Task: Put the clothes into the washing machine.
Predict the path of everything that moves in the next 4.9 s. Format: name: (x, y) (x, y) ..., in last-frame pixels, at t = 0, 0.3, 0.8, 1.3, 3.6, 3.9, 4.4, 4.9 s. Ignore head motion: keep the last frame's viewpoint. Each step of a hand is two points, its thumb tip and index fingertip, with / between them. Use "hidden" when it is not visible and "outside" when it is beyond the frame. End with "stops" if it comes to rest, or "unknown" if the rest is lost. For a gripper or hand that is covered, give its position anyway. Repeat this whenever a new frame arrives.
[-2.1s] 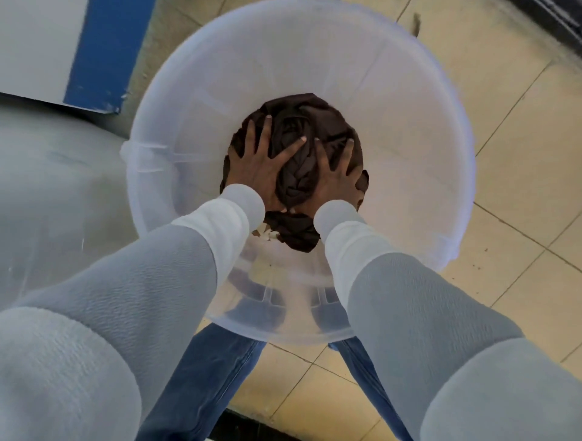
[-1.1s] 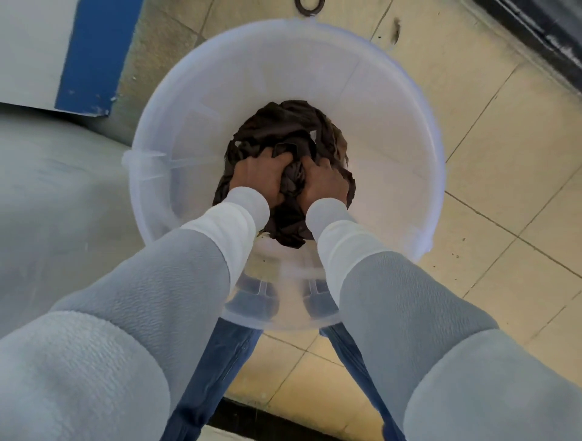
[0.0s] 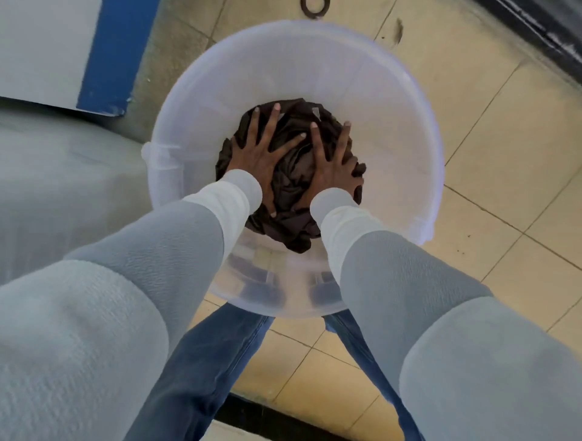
dark brown cloth: (291, 173) (289, 174) (286, 178) (283, 292) hidden hidden hidden hidden
left hand: (287, 211)/(300, 132) (283, 190)/(288, 147) (284, 179)/(279, 157) (260, 290)/(250, 201) unknown
right hand: (295, 204)/(315, 125) (302, 187)/(308, 147) (297, 166)/(304, 151) (316, 259)/(310, 216) unknown

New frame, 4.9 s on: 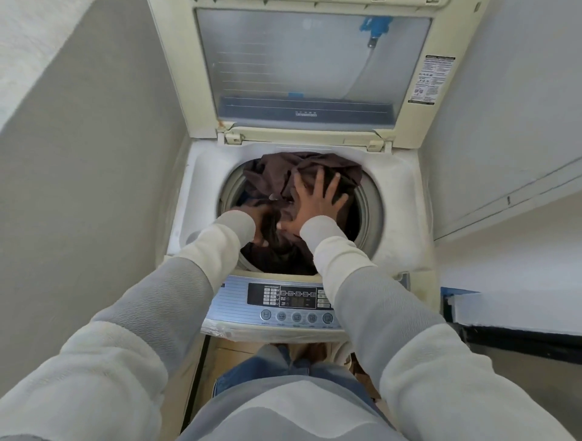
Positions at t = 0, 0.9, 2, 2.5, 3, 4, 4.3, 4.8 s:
dark brown cloth: (296, 207) (295, 220) (304, 215) stops
left hand: (269, 250)/(269, 218) (291, 236)/(299, 194) (367, 287)/(367, 207) outside/(509, 378) outside/(458, 413) (360, 382)/(371, 355) (347, 378)/(370, 360) (358, 368)/(363, 363)
right hand: (279, 221)/(297, 174) (292, 237)/(304, 199) (361, 290)/(429, 232) outside outside (362, 380)/(392, 382) (351, 373)/(377, 369) (356, 375)/(364, 371)

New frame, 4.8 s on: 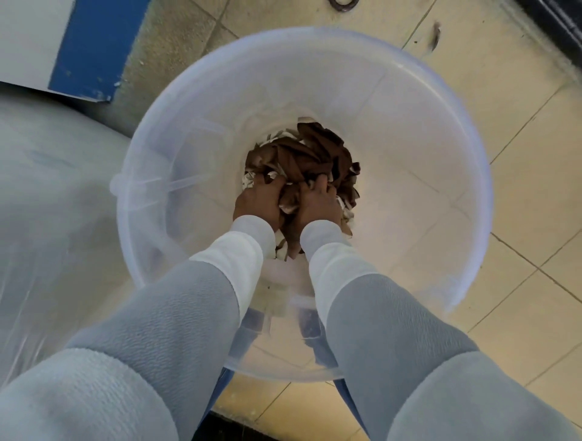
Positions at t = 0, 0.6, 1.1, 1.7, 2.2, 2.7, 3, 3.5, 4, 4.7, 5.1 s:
brown and cream patterned cloth: (298, 184) (296, 192) (297, 232) hidden hidden hidden hidden hidden hidden hidden hidden
left hand: (282, 200)/(283, 178) (283, 195)/(280, 175) (268, 242)/(275, 210) unknown
right hand: (294, 208)/(301, 183) (299, 196)/(300, 175) (297, 273)/(304, 218) unknown

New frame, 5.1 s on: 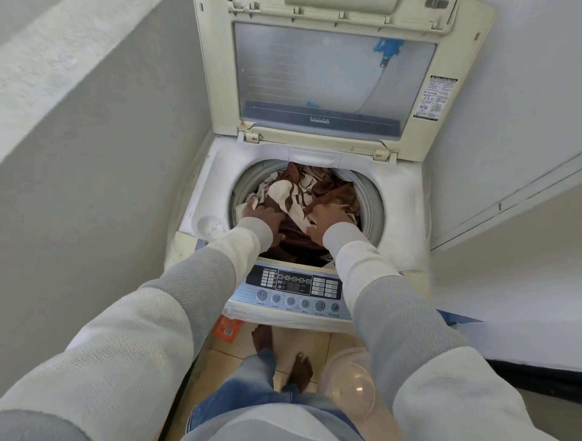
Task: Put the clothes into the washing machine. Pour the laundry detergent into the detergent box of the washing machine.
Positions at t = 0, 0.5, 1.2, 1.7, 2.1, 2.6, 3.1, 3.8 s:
brown and cream patterned cloth: (300, 207) (285, 232) stops
left hand: (283, 235)/(281, 223) (271, 181)/(257, 145) outside unknown
right hand: (304, 228)/(315, 210) (286, 189)/(314, 140) outside unknown

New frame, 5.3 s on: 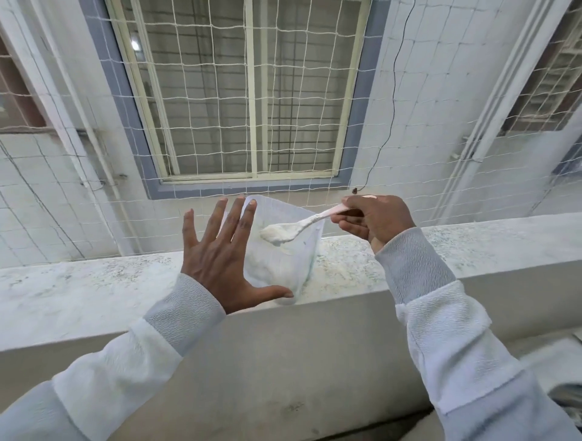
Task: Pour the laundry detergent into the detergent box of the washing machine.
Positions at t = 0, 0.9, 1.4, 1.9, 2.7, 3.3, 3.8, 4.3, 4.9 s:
pink and white plastic spoon: (314, 218) (466, 218) outside outside outside outside outside outside outside
left hand: (293, 290)/(248, 207) (438, 287)/(394, 173) outside/(577, 279) outside outside outside unknown
right hand: (342, 202)/(343, 206) (521, 212)/(524, 216) outside outside outside outside outside outside outside

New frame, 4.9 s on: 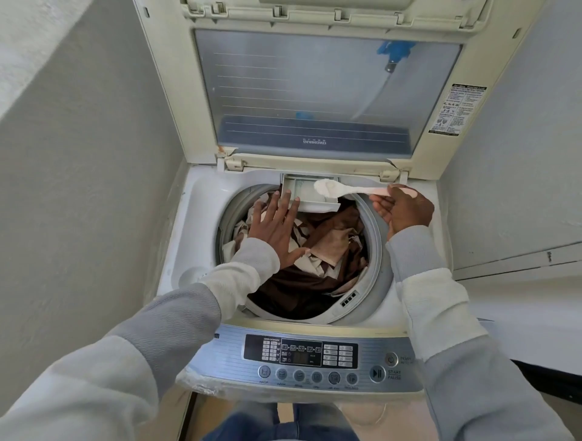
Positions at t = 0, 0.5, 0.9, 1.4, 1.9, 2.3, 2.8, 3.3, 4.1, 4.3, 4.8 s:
pink and white plastic spoon: (364, 190) (348, 182) (337, 185) (326, 188) (333, 186) (345, 184) (347, 185) (355, 186) (360, 180) (357, 176) (286, 196)
white detergent drawer: (309, 193) (309, 193) (309, 193) (309, 193) (309, 193) (309, 193) (309, 193) (309, 192) (304, 182) (306, 182) hidden
left hand: (309, 245)/(294, 196) (307, 246)/(290, 196) (307, 245)/(290, 196) (305, 242)/(290, 197) (307, 233)/(292, 193) (306, 228)/(290, 197) (316, 236)/(303, 208) (324, 241)/(311, 204) (322, 231)/(311, 183) (308, 223)/(296, 179) (239, 260)/(166, 195)
right hand: (387, 189)/(389, 186) (367, 178)/(369, 176) (350, 179)/(351, 176) (333, 189)/(331, 187) (341, 188)/(337, 186) (357, 184)/(356, 178) (361, 181)/(362, 177) (373, 184)/(375, 180) (380, 184)/(381, 185) (378, 178)/(379, 177) (310, 183)/(310, 181)

